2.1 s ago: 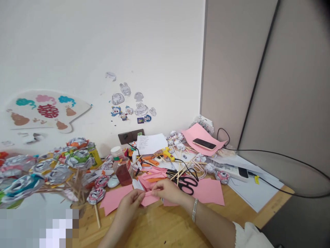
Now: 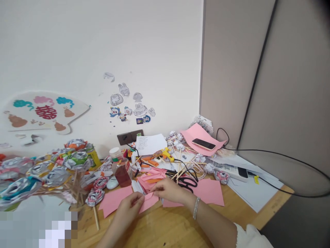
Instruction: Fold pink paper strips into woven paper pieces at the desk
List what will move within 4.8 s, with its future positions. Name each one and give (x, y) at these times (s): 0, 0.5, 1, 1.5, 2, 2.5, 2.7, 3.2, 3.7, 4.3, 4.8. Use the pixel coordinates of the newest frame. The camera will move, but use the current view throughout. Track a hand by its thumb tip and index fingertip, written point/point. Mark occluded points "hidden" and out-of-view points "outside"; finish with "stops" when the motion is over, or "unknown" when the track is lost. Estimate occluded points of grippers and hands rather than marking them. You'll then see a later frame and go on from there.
folded pink paper piece: (149, 202) (149, 204) (149, 203) (148, 202) (151, 214) (143, 192) (145, 191) (146, 192) (146, 192) (146, 195) (148, 195)
left hand: (146, 196)/(145, 205) (149, 197)/(147, 205) (147, 197)/(144, 207) (142, 198)/(147, 193) (155, 203)/(155, 209) (146, 192)/(141, 189) (142, 189)/(141, 189) (141, 191)/(142, 188) (138, 193)/(141, 190) (143, 193)/(145, 194) (146, 194)/(147, 196)
right hand: (154, 195)/(148, 194) (151, 197)/(148, 199) (152, 194)/(151, 197) (154, 191)/(154, 193) (150, 192)/(148, 194) (150, 197)/(152, 198) (153, 194)/(154, 195) (152, 189)/(148, 190) (152, 187)/(147, 187) (151, 192)/(147, 191) (152, 192)/(150, 194)

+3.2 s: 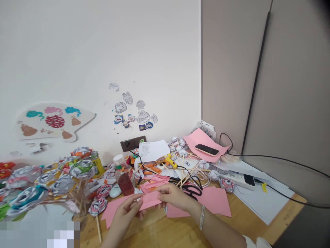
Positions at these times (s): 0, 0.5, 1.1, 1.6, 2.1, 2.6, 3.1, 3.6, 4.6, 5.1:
folded pink paper piece: (150, 200) (150, 200) (150, 204) (152, 204) (152, 207) (152, 205) (151, 203) (151, 202) (147, 200) (142, 203)
left hand: (144, 200)/(146, 196) (141, 201)/(144, 198) (146, 202)/(148, 202) (150, 202)/(151, 204) (150, 204)/(151, 209) (149, 203)/(149, 209) (146, 201)/(146, 205) (147, 204)/(147, 204) (142, 197)/(142, 194) (137, 195)/(142, 196)
right hand: (156, 197)/(152, 198) (156, 195)/(151, 195) (155, 201)/(151, 199) (156, 201)/(153, 203) (153, 203)/(152, 205) (158, 201)/(154, 204) (156, 199)/(154, 204) (155, 199)/(150, 199) (150, 201)/(149, 205) (148, 209)/(150, 222)

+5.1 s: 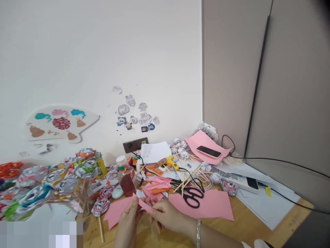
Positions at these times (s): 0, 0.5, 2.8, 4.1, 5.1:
pink paper strip: (118, 210) (118, 210) (127, 203) (149, 212) (154, 212)
right hand: (150, 211)/(152, 224) (145, 232)/(152, 239) (161, 203)/(154, 193) (151, 212)/(149, 204) (155, 197)/(156, 203)

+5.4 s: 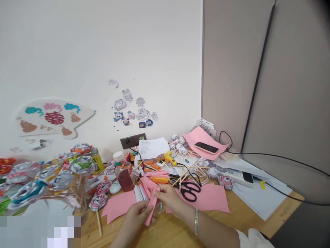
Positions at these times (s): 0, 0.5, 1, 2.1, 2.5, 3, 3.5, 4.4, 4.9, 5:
pink paper strip: (152, 207) (154, 204) (154, 203) (154, 203) (152, 210) (149, 214) (148, 214) (152, 202) (147, 211) (148, 212)
left hand: (156, 203)/(155, 213) (157, 208)/(157, 216) (157, 207)/(158, 217) (160, 218)/(158, 215) (160, 210)/(159, 219) (156, 202)/(157, 218) (156, 205)/(156, 220) (161, 214)/(159, 215) (149, 195)/(157, 208) (150, 195)/(157, 208)
right hand: (153, 192)/(153, 197) (155, 189)/(155, 194) (156, 188)/(157, 194) (155, 189)/(159, 194) (152, 194)/(155, 199) (151, 199)/(153, 202) (152, 194)/(157, 205) (157, 185)/(163, 194) (154, 189)/(157, 201) (154, 189)/(157, 201)

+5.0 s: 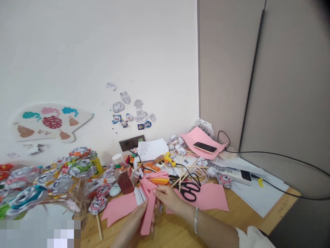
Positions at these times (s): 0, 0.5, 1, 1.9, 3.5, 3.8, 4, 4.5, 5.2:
pink paper strip: (148, 214) (149, 208) (149, 214) (150, 217) (156, 216) (156, 216) (157, 217) (157, 218) (154, 218)
left hand: (149, 197)/(157, 209) (153, 199)/(154, 207) (154, 202)/(153, 210) (154, 202)/(154, 209) (152, 198)/(156, 205) (151, 197)/(157, 202) (155, 200)/(160, 204) (153, 201)/(157, 207) (149, 198)/(152, 199)
right hand: (154, 190)/(157, 202) (153, 190)/(152, 201) (152, 193)/(153, 203) (153, 194)/(153, 199) (152, 201)/(153, 199) (152, 201)/(153, 200) (152, 203)/(152, 203) (151, 202)/(152, 203) (152, 200)/(153, 199)

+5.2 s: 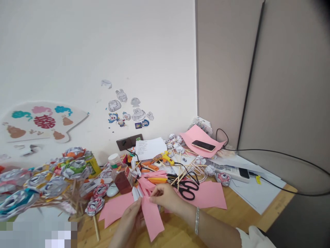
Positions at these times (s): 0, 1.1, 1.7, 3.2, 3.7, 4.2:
pink paper strip: (152, 218) (154, 221) (153, 223) (149, 228) (152, 224) (154, 215)
left hand: (146, 198)/(150, 199) (150, 201)/(155, 205) (150, 201)/(152, 210) (152, 202)/(151, 207) (150, 200)/(144, 213) (151, 203)/(142, 213)
right hand: (149, 200)/(151, 199) (148, 202)/(151, 200) (147, 204)/(150, 203) (150, 205)/(154, 209) unknown

